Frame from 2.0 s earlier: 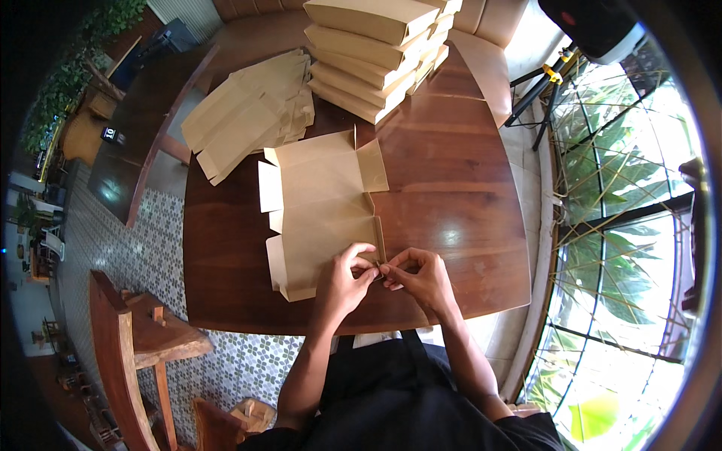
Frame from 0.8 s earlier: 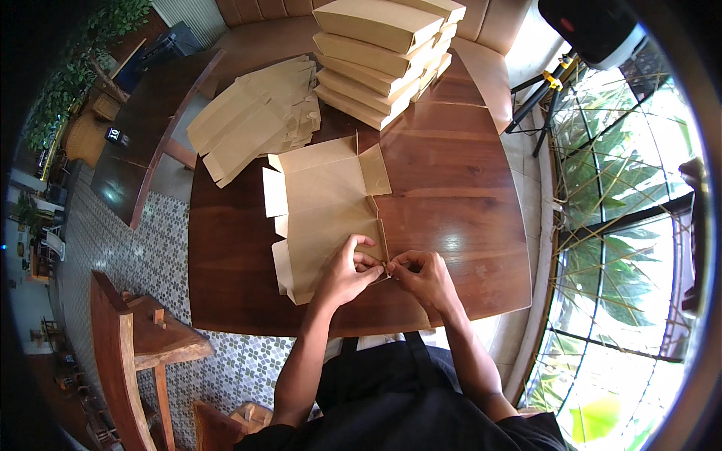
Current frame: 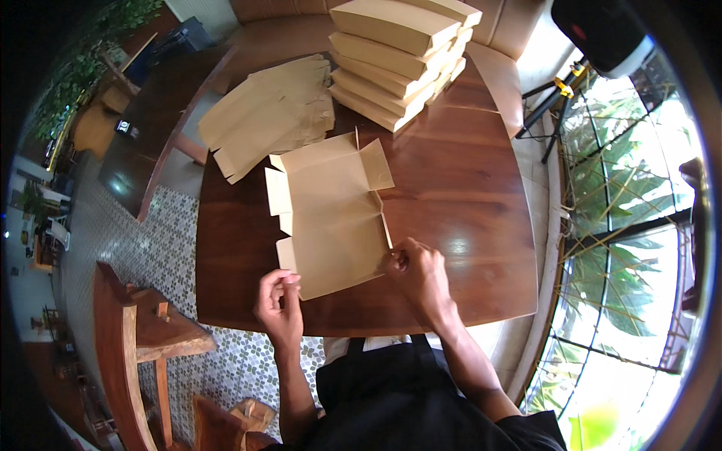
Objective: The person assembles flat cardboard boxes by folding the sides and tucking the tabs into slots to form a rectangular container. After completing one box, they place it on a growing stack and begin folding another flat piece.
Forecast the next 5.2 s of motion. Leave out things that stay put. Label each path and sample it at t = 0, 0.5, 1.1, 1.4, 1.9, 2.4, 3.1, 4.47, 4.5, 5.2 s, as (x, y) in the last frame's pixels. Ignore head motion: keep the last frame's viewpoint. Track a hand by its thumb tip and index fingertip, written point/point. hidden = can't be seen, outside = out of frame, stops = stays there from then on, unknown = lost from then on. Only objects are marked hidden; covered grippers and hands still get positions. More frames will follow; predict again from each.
brown cardboard folding box: (332, 216) (336, 215) (344, 214) (348, 208) (344, 210) (344, 211) (343, 215) (409, 297) stops
left hand: (290, 277)/(290, 272) (316, 295)/(314, 283) (320, 286)/(321, 289) (332, 289)/(334, 291) (349, 292)/(346, 295) (348, 293)/(342, 299) (345, 295)/(339, 300) (340, 255)/(352, 265) (345, 254)/(359, 267) (358, 240)/(360, 241)
right hand: (397, 255)/(398, 254) (345, 303)/(347, 290) (351, 289)/(354, 284) (348, 287)/(351, 282) (354, 284)/(355, 283) (351, 287)/(355, 284) (353, 294)/(350, 288) (379, 220)/(376, 215) (380, 219)/(375, 214) (380, 231)/(383, 224)

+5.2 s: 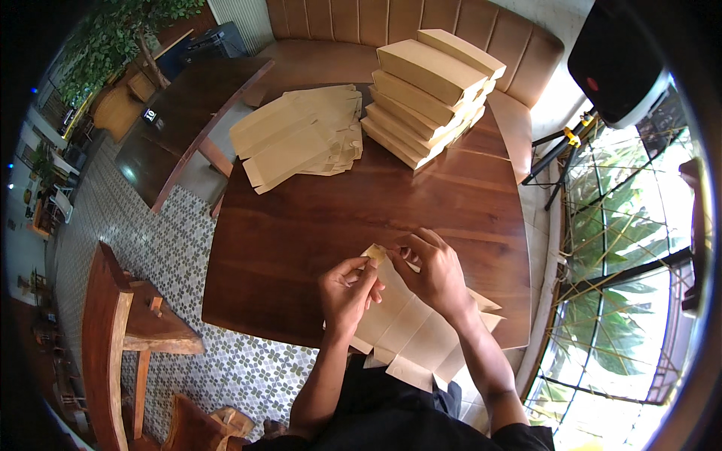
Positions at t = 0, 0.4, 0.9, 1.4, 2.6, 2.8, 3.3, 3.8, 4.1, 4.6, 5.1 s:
brown cardboard folding box: (412, 318) (412, 321) (407, 321) (406, 318) (400, 313) (401, 313) (397, 313) (398, 316) (408, 307) (410, 298) (431, 267)
left hand: (377, 262)/(377, 264) (382, 268)/(381, 260) (386, 267)/(385, 258) (383, 267)/(385, 257) (378, 285)/(377, 252) (379, 282)/(382, 249) (351, 244)/(355, 221) (355, 246)/(359, 234) (354, 249)/(356, 237) (347, 246)/(347, 233) (361, 263)/(358, 246)
right hand: (397, 256)/(401, 250) (396, 258)/(401, 253) (391, 256)/(395, 249) (390, 255)/(391, 250) (394, 260)/(394, 241) (392, 256)/(393, 237) (373, 247)/(374, 236) (372, 251)/(372, 238) (368, 252)/(366, 237) (373, 275)/(373, 265) (366, 260)/(365, 258)

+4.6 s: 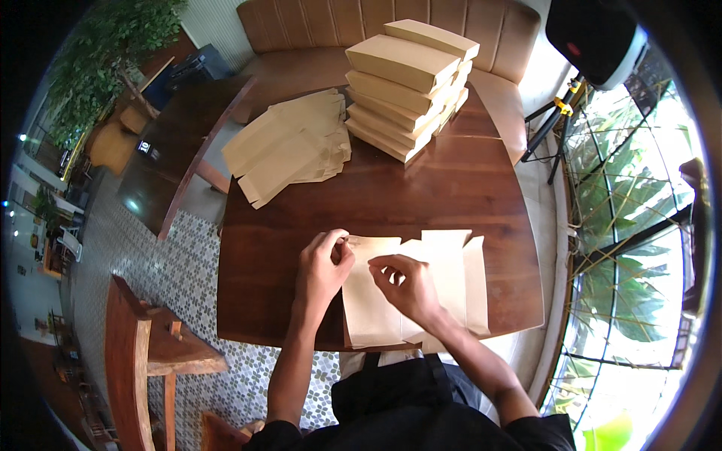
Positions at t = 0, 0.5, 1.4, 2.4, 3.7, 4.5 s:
brown cardboard folding box: (414, 291) (429, 258) (430, 287) (429, 285) (431, 273) (404, 253)
left hand: (345, 248)/(344, 235) (359, 263)/(353, 246) (355, 269)/(354, 261) (356, 273)/(352, 253) (357, 283)/(357, 265) (349, 295)/(335, 299)
right hand: (374, 272)/(373, 263) (365, 259)/(364, 257) (362, 266)/(362, 268) (362, 268)/(360, 266) (359, 273)/(364, 268) (491, 263)/(493, 258)

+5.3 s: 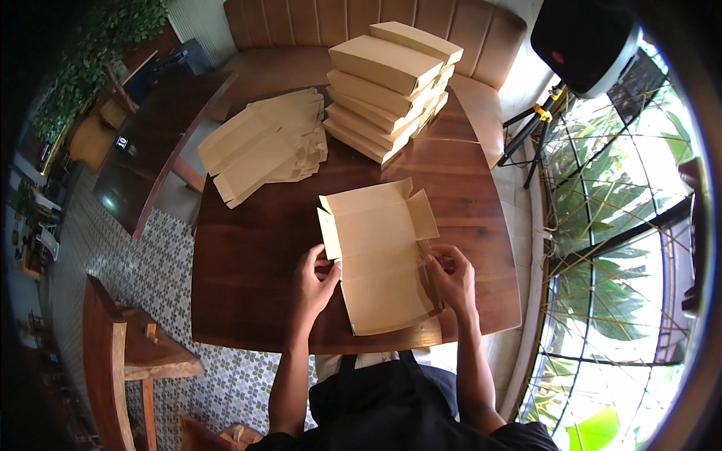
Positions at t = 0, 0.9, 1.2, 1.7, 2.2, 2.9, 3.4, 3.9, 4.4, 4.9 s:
brown cardboard folding box: (379, 256) (370, 263) (369, 268) (371, 266) (369, 267) (368, 270) (369, 269) (371, 254) (375, 246) (377, 240)
left hand: (337, 259)/(326, 242) (398, 231)/(393, 235) (400, 248)/(398, 251) (411, 260)/(405, 259) (416, 257)/(410, 258) (418, 276)/(412, 251) (411, 274)/(406, 268) (418, 263)/(401, 272) (405, 265)/(402, 265) (406, 270)/(404, 263)
right hand: (430, 259)/(434, 246) (429, 253)/(431, 251) (424, 255)/(425, 255) (430, 255)/(426, 251) (429, 258)/(426, 253) (431, 258)/(429, 255) (419, 241)/(423, 237) (428, 259)/(434, 253) (434, 250)/(433, 248) (435, 255)/(438, 251)

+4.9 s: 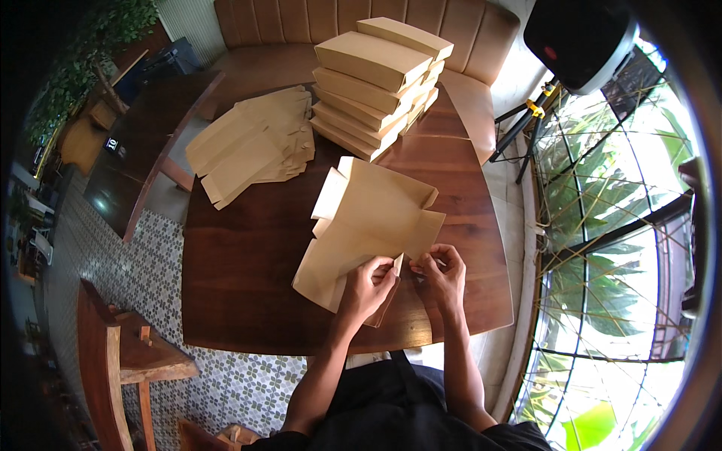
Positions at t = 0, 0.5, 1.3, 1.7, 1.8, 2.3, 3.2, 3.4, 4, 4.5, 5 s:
brown cardboard folding box: (365, 240) (366, 239) (374, 271) (366, 271) (362, 268) (355, 269) (354, 267) (354, 269) (353, 264) (353, 257) (355, 252)
left hand: (395, 270)/(393, 263) (389, 278)/(390, 270) (377, 261)/(371, 259) (403, 241)/(395, 254) (399, 254)/(399, 260) (398, 268)/(400, 264) (402, 269)/(402, 263) (403, 271)/(402, 267) (405, 263)/(403, 261) stops
right hand: (425, 254)/(428, 251) (428, 265)/(432, 259) (424, 269)/(426, 268) (424, 266)/(422, 270) (425, 262)/(421, 268) (417, 264)/(410, 267) stops

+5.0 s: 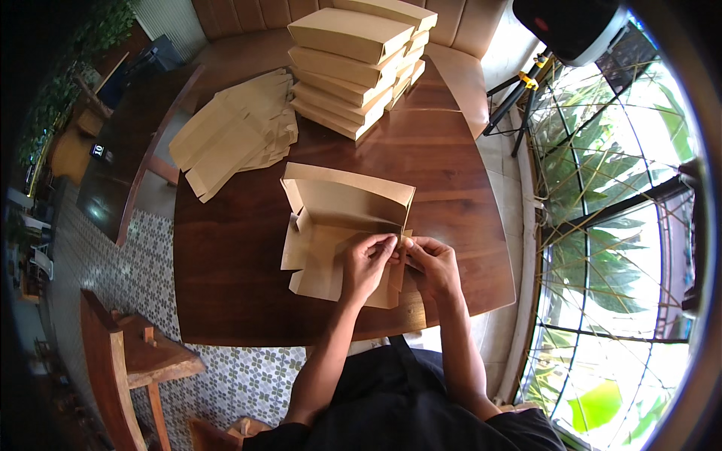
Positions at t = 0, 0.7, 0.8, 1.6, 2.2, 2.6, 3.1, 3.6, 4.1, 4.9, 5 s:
brown cardboard folding box: (345, 235) (344, 243) (344, 245) (343, 255) (356, 245) (367, 248) (380, 248) (378, 258) (375, 256) (379, 256) (381, 257)
left hand: (396, 239)/(397, 237) (393, 241)/(393, 245) (393, 241)/(392, 245) (389, 239)/(389, 242) (380, 255)/(379, 253) (311, 256)/(306, 253) (318, 260)/(319, 260) (317, 258)/(321, 260) (316, 256)/(320, 257) (320, 261)/(323, 261) (322, 263)/(325, 263)
right hand: (409, 241)/(402, 243) (403, 244)/(409, 243) (403, 245)/(408, 244) (401, 240)/(410, 232) (413, 237)/(422, 230) (427, 235)/(438, 225) (330, 248)/(342, 248) (333, 260)/(333, 257) (328, 261)/(329, 255) stops

